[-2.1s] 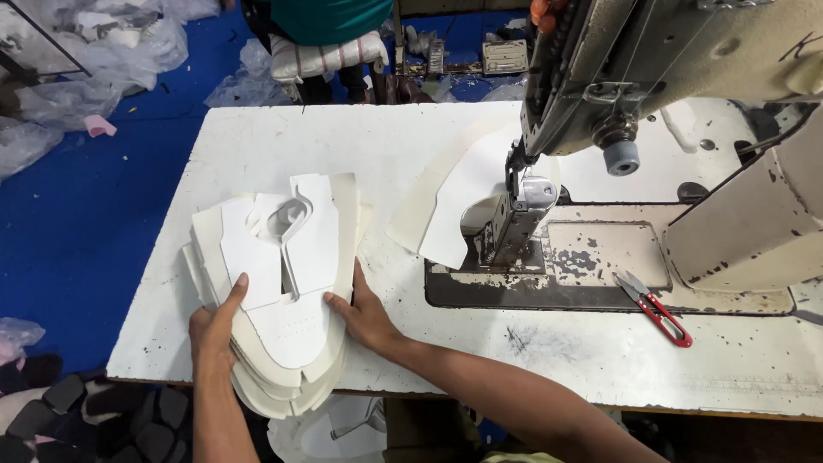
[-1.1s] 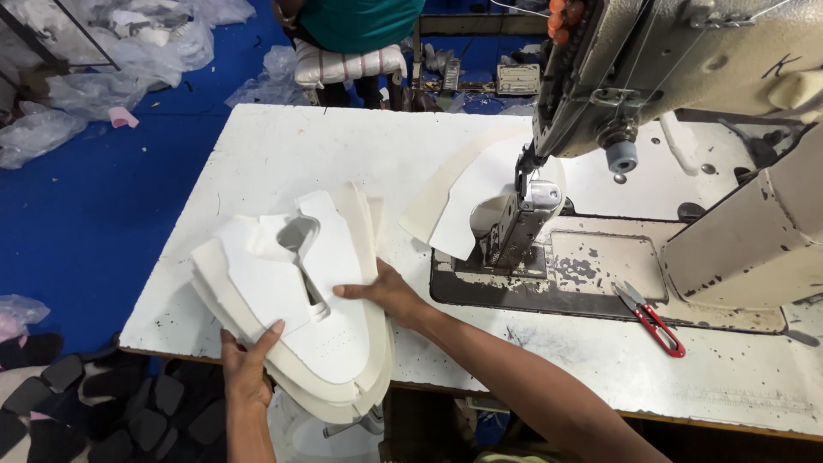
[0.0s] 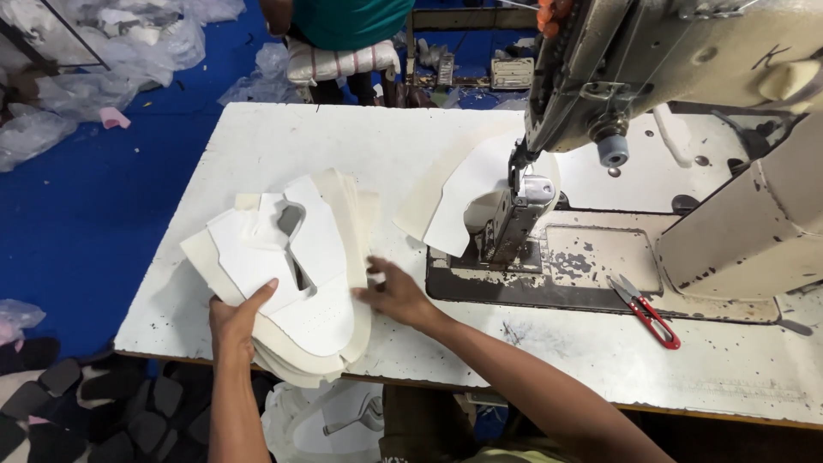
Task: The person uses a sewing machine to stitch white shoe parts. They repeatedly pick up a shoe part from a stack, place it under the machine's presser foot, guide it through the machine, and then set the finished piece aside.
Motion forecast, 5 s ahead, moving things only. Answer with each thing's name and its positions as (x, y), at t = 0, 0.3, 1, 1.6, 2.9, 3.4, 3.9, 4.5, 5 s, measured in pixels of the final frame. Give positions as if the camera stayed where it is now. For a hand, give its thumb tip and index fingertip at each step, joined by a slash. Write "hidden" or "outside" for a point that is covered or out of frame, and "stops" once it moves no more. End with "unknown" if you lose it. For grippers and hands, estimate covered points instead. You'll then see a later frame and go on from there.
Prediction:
stack of white shoe uppers: (285, 277) (288, 272) (341, 233) stops
white shoe upper: (285, 270) (288, 271) (292, 275) (271, 269) (518, 239) (513, 222) (510, 213) stops
red-handled thread snips: (646, 313) (646, 313) (646, 313) (646, 313) (646, 313) (646, 313) (646, 313) (628, 283) (564, 164)
left hand: (276, 287)/(248, 277) (282, 288)/(213, 293) (294, 292)/(225, 275) (266, 288)/(240, 252) (489, 237)/(463, 196) (485, 211)/(459, 179) (480, 201)/(462, 165) (471, 131)/(474, 102) (465, 83)/(464, 79)
right hand: (351, 299)/(371, 270) (445, 319)/(440, 326) (495, 339)/(498, 343) (440, 354)/(449, 348) (586, 256)/(604, 227) (575, 215)/(592, 189) (568, 209)/(584, 187) (629, 297)/(634, 284) (555, 179)/(568, 173)

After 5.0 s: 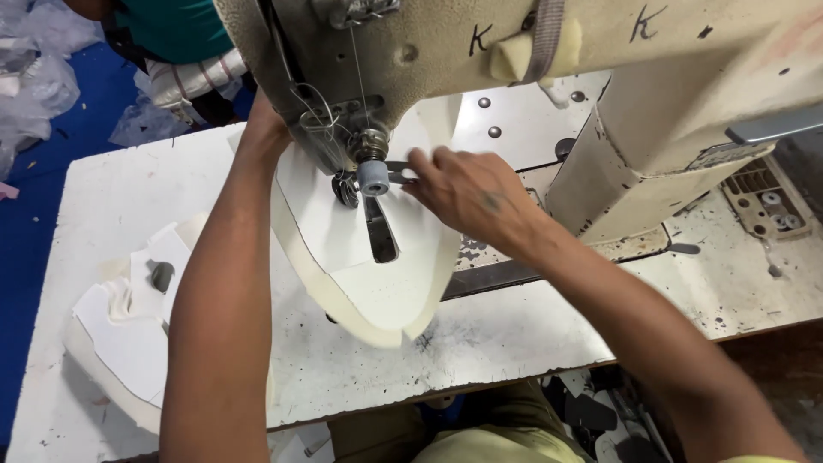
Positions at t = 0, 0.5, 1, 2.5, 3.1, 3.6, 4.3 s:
white shoe upper: hidden (314, 137) (280, 149) hidden hidden hidden hidden
white shoe upper: (375, 225) (375, 225) (375, 225) (380, 236) (375, 248) (413, 235) (375, 239)
red-handled thread snips: (405, 172) (411, 171) (544, 277) (551, 295) stops
left hand: (309, 79)/(313, 71) (283, 38)/(265, 20) (340, 331)/(259, 301) (353, 255)/(336, 225) (345, 230)/(340, 206) (308, 213)/(253, 193) (362, 242)/(340, 210)
right hand: (408, 186)/(425, 172) (415, 183)/(432, 176) (532, 282)/(546, 255) (416, 221)/(407, 199) (414, 212)/(408, 197) (412, 283)/(392, 254) (457, 308)/(442, 289)

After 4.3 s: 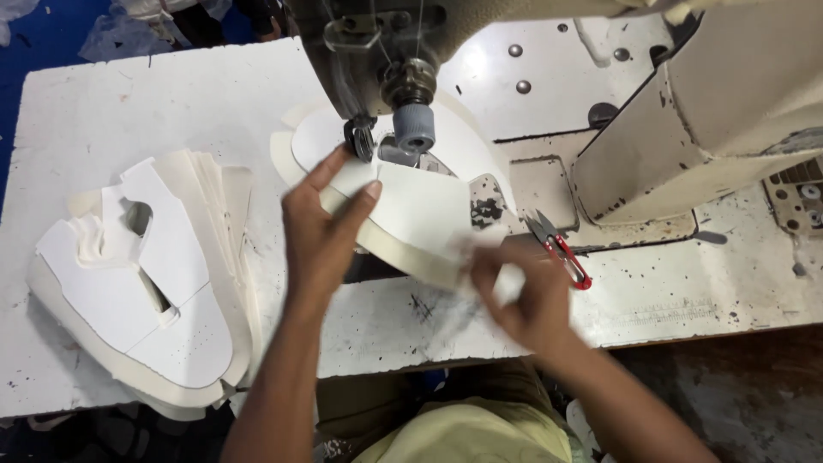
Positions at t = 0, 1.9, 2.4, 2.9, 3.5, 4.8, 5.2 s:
white shoe upper: (392, 186) (325, 181) (292, 207) stops
white shoe upper: (144, 280) (144, 280) (144, 280) (149, 314) (115, 340) (442, 292) (408, 238)
left hand: (378, 188)/(355, 150) (340, 195)/(296, 109) (151, 296)/(58, 326) (173, 321)/(103, 338) (94, 328)/(26, 337) (386, 368)/(377, 335) (363, 264)/(329, 227)
right hand: (477, 271)/(462, 248) (776, 234)/(748, 221) (604, 298)/(594, 273) (420, 375)/(405, 354) (418, 419)/(403, 398) (506, 331)/(523, 289) (470, 232)/(495, 178)

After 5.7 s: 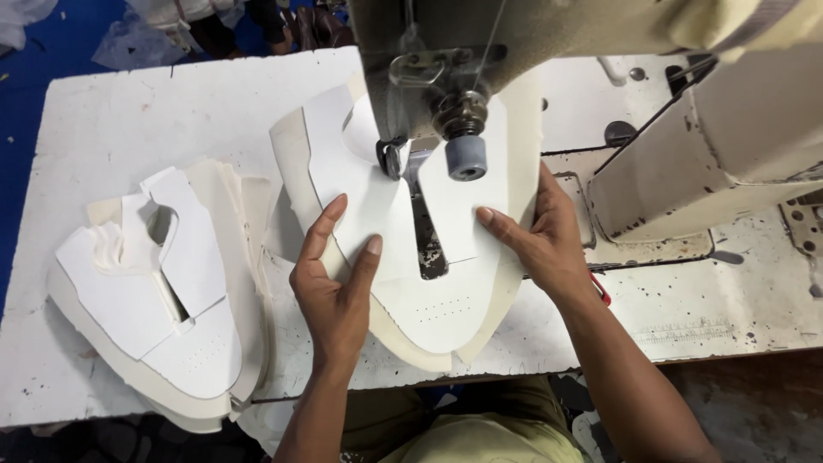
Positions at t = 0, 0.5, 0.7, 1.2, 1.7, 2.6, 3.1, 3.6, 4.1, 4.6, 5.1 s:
white shoe upper: (363, 122) (363, 122) (363, 122) (363, 122) (348, 106) outside (302, 68) stops
white shoe upper: (422, 225) (412, 212) (419, 222) (420, 212) (420, 212) (420, 212) (420, 212) (421, 222) (413, 193) (405, 191) (446, 197)
red-handled thread snips: (599, 289) (599, 289) (599, 289) (571, 275) (560, 209) (555, 176) (588, 270) stops
left hand: (380, 240)/(345, 200) (379, 222)/(344, 179) (385, 222)/(351, 178) (325, 174)/(249, 128) (383, 53)/(385, 46) outside (390, 308)/(303, 248) (400, 272)/(377, 226) (395, 233)/(369, 193) (384, 193)/(362, 157) (364, 162)/(368, 129)
right hand: (480, 212)/(504, 154) outside outside (573, 299)/(586, 267) (553, 224)/(566, 221) (555, 202)/(574, 186) (547, 244)/(551, 205) (476, 230)/(466, 202) (463, 190)/(458, 161) (458, 163)/(457, 147) (446, 230)/(436, 205)

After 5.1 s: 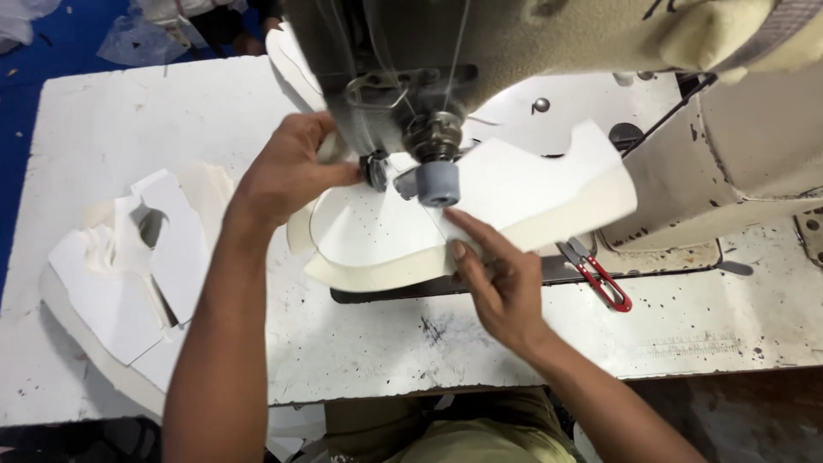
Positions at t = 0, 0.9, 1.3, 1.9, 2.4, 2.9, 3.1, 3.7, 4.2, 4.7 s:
white shoe upper: (457, 212) (426, 244) (429, 258) (359, 221) (356, 202) (361, 190) stops
white shoe upper: (132, 287) (132, 287) (132, 287) (132, 287) (132, 287) (132, 287) (160, 316) (75, 333) outside (435, 263)
left hand: (372, 176)/(376, 142) (401, 232)/(384, 176) (371, 203)/(391, 151) (346, 268)/(308, 193) (354, 232)/(307, 152) (291, 230)/(228, 190) (162, 307)/(69, 340) (102, 340)/outside outside (366, 289)/(327, 237)
right hand: (456, 247)/(447, 220) (489, 195)/(517, 137) (482, 234)/(486, 183) (659, 180)/(650, 165) outside unknown

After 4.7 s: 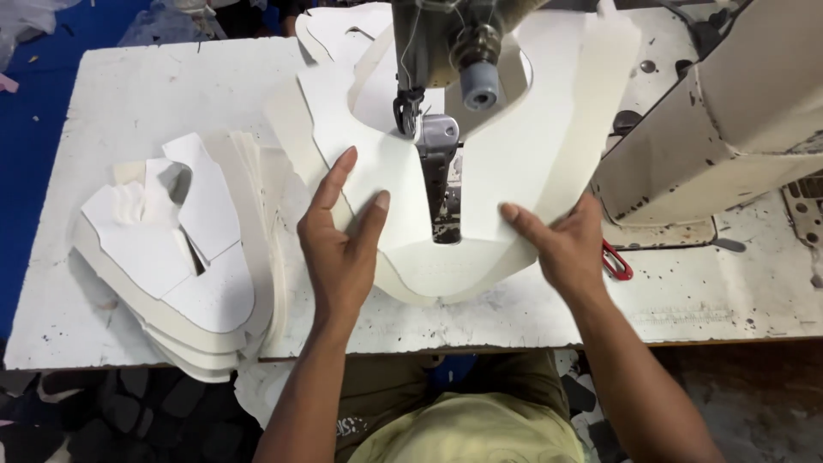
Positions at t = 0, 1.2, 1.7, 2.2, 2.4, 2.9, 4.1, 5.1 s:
white shoe upper: (379, 84) hidden hidden hidden outside (377, 29) stops
white shoe upper: (444, 180) (447, 134) (447, 134) (447, 134) (447, 134) (447, 134) (447, 156) (497, 164)
red-handled thread snips: (615, 261) (579, 231) (589, 165) (590, 193) (591, 204) (592, 232) stops
left hand: (383, 198)/(350, 154) (339, 143)/(296, 111) (323, 81)/(335, 80) (342, 6)/outside outside (285, 161)/(250, 151) (417, 181)/(397, 143) (366, 134)/(284, 81)
right hand: (508, 210)/(533, 182) (575, 237)/(597, 212) (595, 170)/(588, 179) (500, 68)/(517, 87) (498, 74)/(514, 93) (587, 239)/(605, 228) (498, 154)/(495, 124) (485, 203)/(484, 183)

